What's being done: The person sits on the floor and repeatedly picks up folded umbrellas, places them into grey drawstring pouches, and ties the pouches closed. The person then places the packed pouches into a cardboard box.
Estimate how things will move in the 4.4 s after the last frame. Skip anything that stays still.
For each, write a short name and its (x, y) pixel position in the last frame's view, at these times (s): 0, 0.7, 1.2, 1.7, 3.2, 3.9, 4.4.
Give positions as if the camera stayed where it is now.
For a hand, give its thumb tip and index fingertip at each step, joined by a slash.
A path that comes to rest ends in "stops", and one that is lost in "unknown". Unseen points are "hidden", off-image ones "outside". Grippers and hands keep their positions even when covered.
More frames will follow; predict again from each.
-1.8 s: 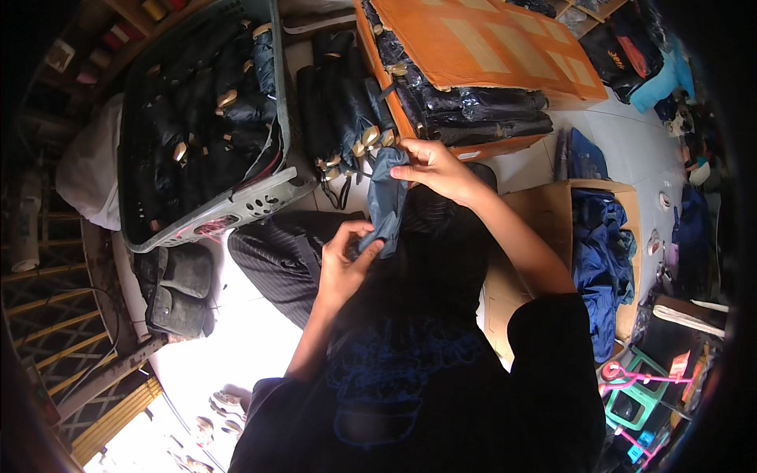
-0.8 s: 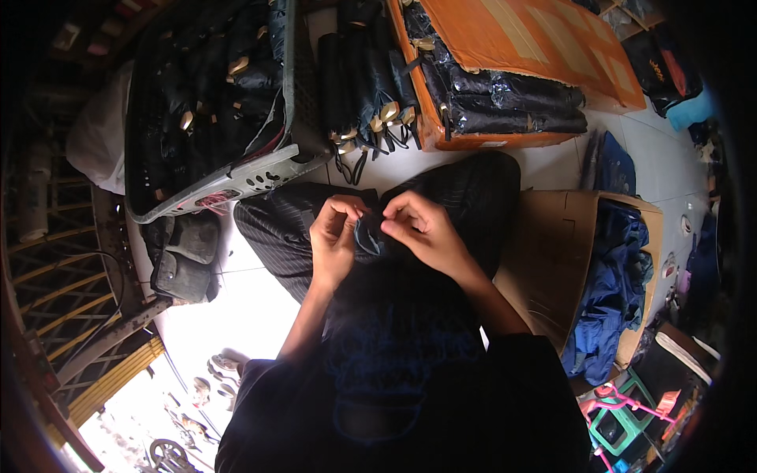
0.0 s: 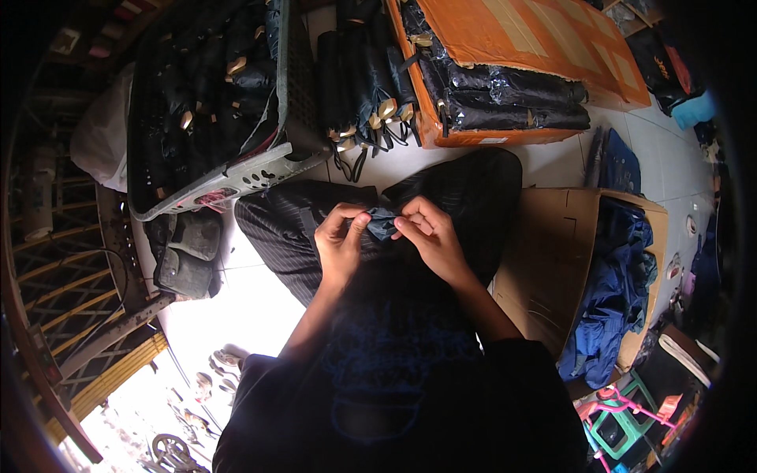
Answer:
grey-blue fabric umbrella pouch: (381, 223) (386, 238) (380, 244) (377, 245) (361, 226) (356, 239) (361, 223)
left hand: (368, 215)/(365, 216) (366, 214)/(367, 219) (371, 217)/(369, 219) (371, 214)/(367, 213) (318, 186)/(313, 189) (333, 211)/(313, 195) (190, 146)/(164, 127)
right hand: (396, 221)/(400, 222) (402, 221)/(409, 218) (390, 235)/(398, 231) (389, 226)/(396, 219) (414, 247)/(414, 243) (397, 243)/(405, 243) (389, 246)/(395, 241)

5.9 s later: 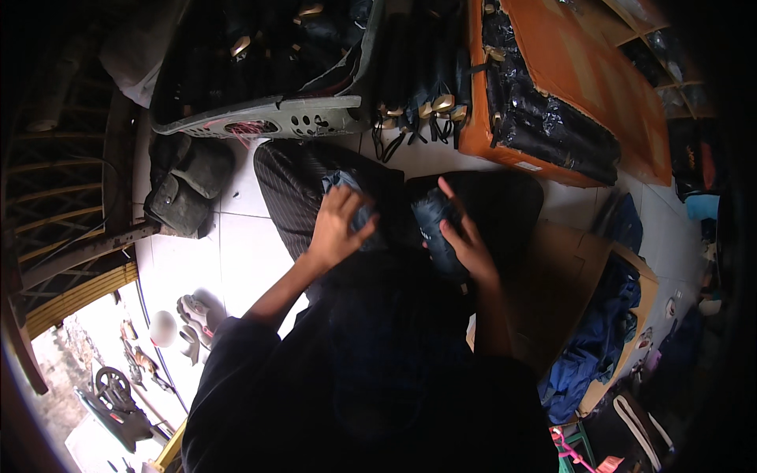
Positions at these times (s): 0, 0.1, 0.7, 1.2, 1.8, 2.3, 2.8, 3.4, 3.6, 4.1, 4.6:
grey-blue fabric umbrella pouch: (351, 207) (347, 196) (383, 189) (410, 188) (411, 189) (401, 192) (401, 178) (412, 166) (413, 172) (402, 176) (394, 171)
dark folded umbrella: (438, 232) (438, 240) (431, 264) (432, 247) (444, 236) (444, 234) (442, 221) (445, 219) (443, 222) (436, 228) (429, 235)
left hand: (372, 224)/(368, 201) (368, 242)/(365, 221) (379, 212)/(381, 199) (419, 220)/(425, 204) (417, 228)/(413, 220) (423, 224)/(418, 217) (418, 219)/(422, 212) (422, 212)/(428, 208) (420, 211)/(402, 185) (423, 220)/(421, 205) (427, 213)/(415, 199)
right hand: (439, 224)/(439, 185) (448, 228)/(438, 202) (431, 290)/(429, 236) (427, 262)/(431, 223) (432, 239)/(449, 221) (428, 236)/(460, 215) (425, 226)/(455, 199) (425, 225)/(456, 197) (424, 226)/(456, 199) (421, 230)/(457, 196) (414, 227)/(458, 192)

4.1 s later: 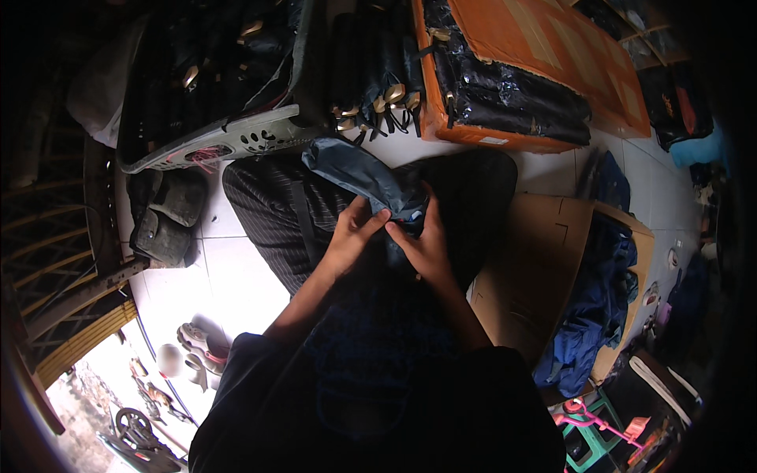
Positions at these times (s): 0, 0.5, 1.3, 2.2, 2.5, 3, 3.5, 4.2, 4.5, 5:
grey-blue fabric umbrella pouch: (361, 174) (351, 171) (361, 182) (368, 168) (385, 166) (397, 166) (399, 170) (390, 166) (394, 167) (404, 172)
dark folded umbrella: (405, 220) (398, 228) (404, 234) (402, 228) (402, 234) (402, 236) stops
left hand: (388, 214)/(386, 199) (390, 207)/(379, 194) (406, 232)/(396, 209) (400, 215)/(393, 203) (405, 216)/(392, 197) (403, 219)/(393, 198) (409, 218)/(399, 199) stops
right hand: (389, 225)/(421, 184) (381, 223)/(420, 180) (409, 207)/(417, 196) (404, 223)/(415, 192) (408, 221)/(413, 200) (416, 215)/(417, 203) (429, 210)/(424, 204) (420, 215)/(418, 195) (417, 215)/(419, 208) (420, 214)/(424, 211)

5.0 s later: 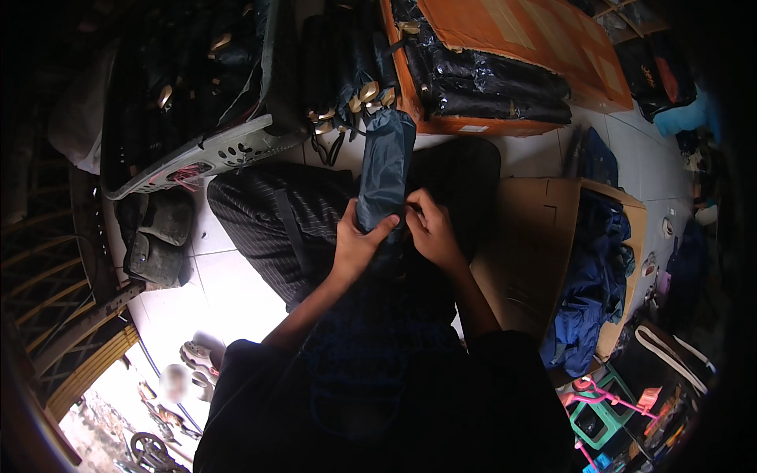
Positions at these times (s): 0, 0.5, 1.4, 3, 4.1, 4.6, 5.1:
grey-blue fabric umbrella pouch: (386, 169) (392, 165) (405, 166) (381, 180) (342, 189) (346, 172) (346, 172)
dark folded umbrella: (388, 240) (391, 237) (394, 237) (396, 233) (389, 229) (398, 224) (410, 228)
left hand: (397, 217)/(380, 204) (378, 209)/(365, 183) (383, 224)/(387, 194) (379, 211)/(382, 206) (365, 214)/(360, 212) (374, 214)/(378, 210) (384, 221)/(384, 212)
right hand: (405, 209)/(409, 206) (403, 208)/(407, 212) (396, 222)/(405, 195) (384, 240)/(396, 211) (388, 223)/(394, 197) (397, 233)/(410, 199) (405, 242)/(410, 199)

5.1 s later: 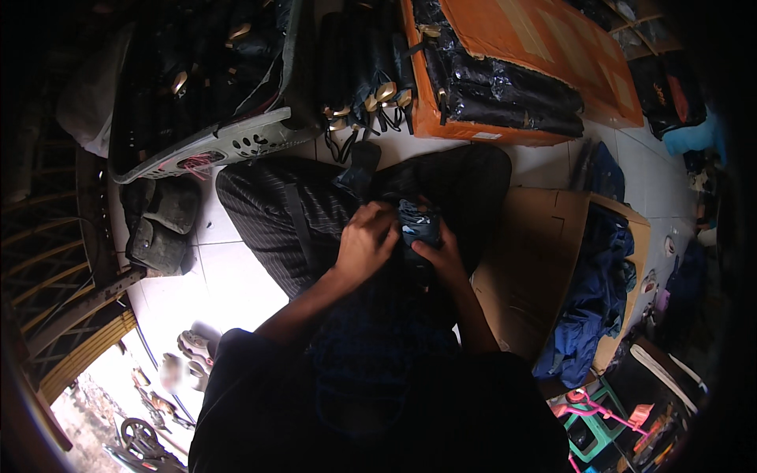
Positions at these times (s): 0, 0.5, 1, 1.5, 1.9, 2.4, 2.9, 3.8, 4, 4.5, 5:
grey-blue fabric umbrella pouch: (358, 170) (358, 170) (360, 171) (365, 180) (376, 183) (379, 184) (362, 168) (378, 133) (381, 136) (369, 161) (361, 165)
dark folded umbrella: (419, 231) (412, 228) (384, 240) (387, 240) (410, 219) (411, 215) (412, 216) (414, 219) (414, 217) (400, 231) (393, 233)
left hand: (393, 222)/(394, 213) (389, 234)/(390, 215) (342, 187)/(346, 169) (358, 203)/(358, 193) (386, 210)/(380, 206) (377, 204)/(358, 191) (386, 200)/(388, 188) (393, 198)/(400, 185) (401, 206)/(405, 192) (395, 226)/(383, 202) (389, 216)/(386, 209)
right hand: (413, 244)/(420, 202) (404, 241)/(413, 199) (382, 252)/(397, 212) (391, 260)/(402, 234) (406, 219)/(426, 211) (403, 220)/(425, 207) (401, 220)/(423, 205) (400, 224)/(422, 202) (404, 221)/(425, 200) (398, 218)/(405, 214) (393, 225)/(402, 209)

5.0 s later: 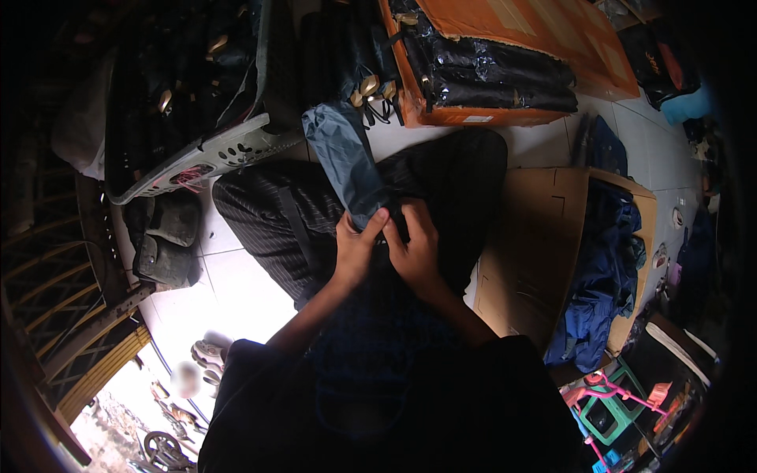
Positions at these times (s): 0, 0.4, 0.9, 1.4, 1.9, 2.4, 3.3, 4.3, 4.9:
grey-blue fabric umbrella pouch: (348, 162) (336, 163) (353, 161) (360, 158) (371, 160) (369, 164) (372, 160) (396, 167) (385, 173)
dark folded umbrella: (388, 227) (386, 228) (386, 235) (389, 238) (392, 237) (397, 238) (394, 232) (405, 242) (407, 240)
left hand: (382, 210)/(380, 203) (379, 213)/(377, 206) (392, 215)/(387, 206) (393, 215)/(390, 204) (397, 210)/(394, 208) (389, 215)/(387, 205) (388, 198)/(383, 199) (399, 234)/(396, 207) (406, 218)/(408, 209)
right hand: (388, 219)/(395, 202) (396, 222)/(399, 203) (385, 234)/(397, 202) (389, 236)/(400, 214) (398, 234)/(404, 211) (395, 245)/(407, 216) (397, 243)/(406, 216) (412, 225)/(425, 223) (395, 251)/(419, 226)

